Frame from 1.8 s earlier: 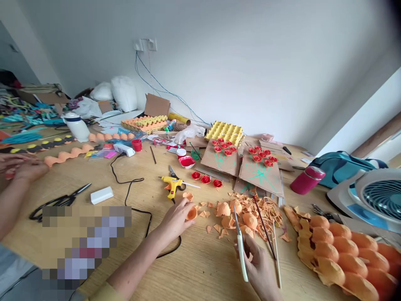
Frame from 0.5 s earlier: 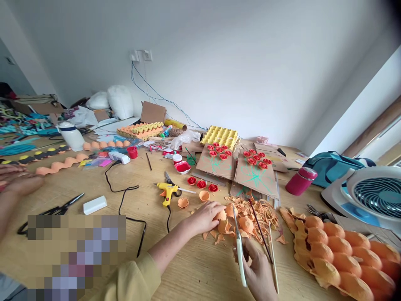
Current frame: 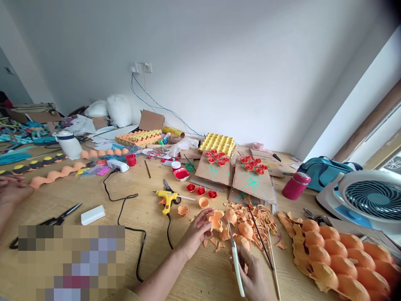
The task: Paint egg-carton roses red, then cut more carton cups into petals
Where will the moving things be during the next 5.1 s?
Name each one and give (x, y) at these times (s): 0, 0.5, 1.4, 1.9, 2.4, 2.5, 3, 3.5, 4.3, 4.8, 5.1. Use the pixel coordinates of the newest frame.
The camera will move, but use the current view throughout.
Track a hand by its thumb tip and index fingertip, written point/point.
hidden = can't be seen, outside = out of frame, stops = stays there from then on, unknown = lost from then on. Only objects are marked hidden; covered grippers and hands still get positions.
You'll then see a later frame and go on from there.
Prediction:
ragged orange carton cup: (216, 220) (209, 217) (213, 220) (211, 223) (212, 221) (213, 222) (217, 229) (220, 235) (218, 232) (221, 238) (221, 237)
left hand: (213, 224)/(214, 212) (205, 220)/(208, 214) (213, 228)/(212, 213) (207, 220)/(209, 212) (211, 226)/(206, 220) (214, 230)/(207, 223) (218, 238)/(213, 231) (222, 247)/(217, 238) (218, 240)/(215, 231) (223, 249)/(220, 231) (223, 248)/(220, 230)
right hand: (229, 257)/(236, 268) (225, 259)/(227, 267) (225, 258)/(234, 269) (225, 258)/(233, 269) (224, 258)/(231, 267) (224, 258)/(230, 267) (223, 259)/(227, 264) (223, 265)/(225, 258) (225, 260)/(233, 270) (225, 259)/(226, 259) (226, 258)/(226, 262)

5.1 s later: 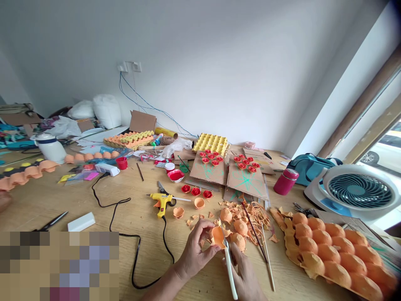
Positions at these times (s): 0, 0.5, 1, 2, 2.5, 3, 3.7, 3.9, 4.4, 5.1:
ragged orange carton cup: (217, 236) (216, 231) (217, 233) (215, 229) (218, 234) (216, 230) (206, 222) (210, 226) (212, 232) (214, 228)
left hand: (220, 247)/(216, 229) (215, 240)/(211, 224) (218, 243)/(213, 230) (213, 233)/(211, 224) (218, 242)/(214, 230) (214, 233)/(213, 224) (198, 218)/(200, 219) (203, 222)/(204, 225) (209, 229)/(208, 229) (216, 241)/(213, 223)

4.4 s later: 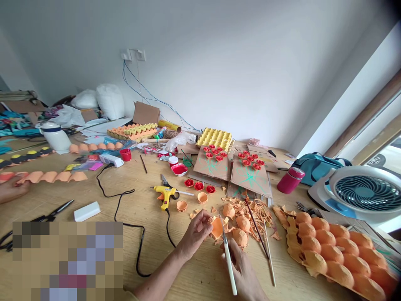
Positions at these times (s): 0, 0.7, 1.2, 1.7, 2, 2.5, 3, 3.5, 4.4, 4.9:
left hand: (214, 224)/(212, 224) (220, 236)/(217, 218) (219, 236)/(218, 227) (220, 237)/(220, 227) (221, 236)/(219, 224) (223, 236)/(222, 227) (219, 239)/(221, 229) (221, 238)/(220, 228) (222, 240)/(223, 232) (219, 238)/(221, 231)
right hand: (220, 253)/(222, 258) (222, 250)/(226, 259) (220, 253)/(223, 259) (220, 253)/(224, 259) (223, 251)/(225, 260) (223, 251)/(227, 261) (221, 254)/(221, 248) (223, 252)/(222, 255) (223, 255)/(226, 260) (222, 254)/(227, 262)

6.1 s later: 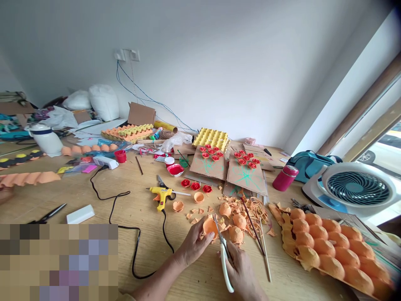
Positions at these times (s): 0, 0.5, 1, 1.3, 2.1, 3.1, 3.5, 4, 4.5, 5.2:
ragged orange carton cup: (210, 228) (212, 234) (211, 232) (210, 231) (208, 230) (211, 238) (212, 241) (213, 240) (207, 246) (209, 248)
left hand: (213, 234)/(216, 219) (212, 242)/(216, 228) (214, 238)/(216, 223) (213, 236)/(215, 220) (209, 231)/(207, 217) (214, 236)/(215, 240) (213, 239)/(216, 242) (212, 239)/(215, 241) (208, 241)/(209, 242) (209, 242)/(210, 242)

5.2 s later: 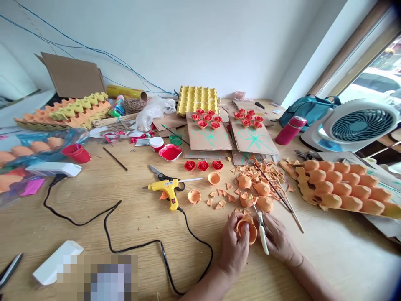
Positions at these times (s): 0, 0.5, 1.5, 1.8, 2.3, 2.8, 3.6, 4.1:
white-handled scissors: (261, 227) (254, 228) (267, 215) (282, 207) (285, 199) (280, 206) (325, 188) (318, 189)
ragged orange carton cup: (247, 230) (245, 230) (242, 229) (233, 212) (251, 179) (251, 209) (286, 203) (295, 214)
right hand: (256, 228)/(260, 233) (253, 229)/(259, 235) (261, 218)/(272, 226) (277, 211)/(282, 218) (279, 204)/(280, 211) (276, 209)/(280, 216) (313, 192)/(305, 195) (306, 194)/(299, 195)

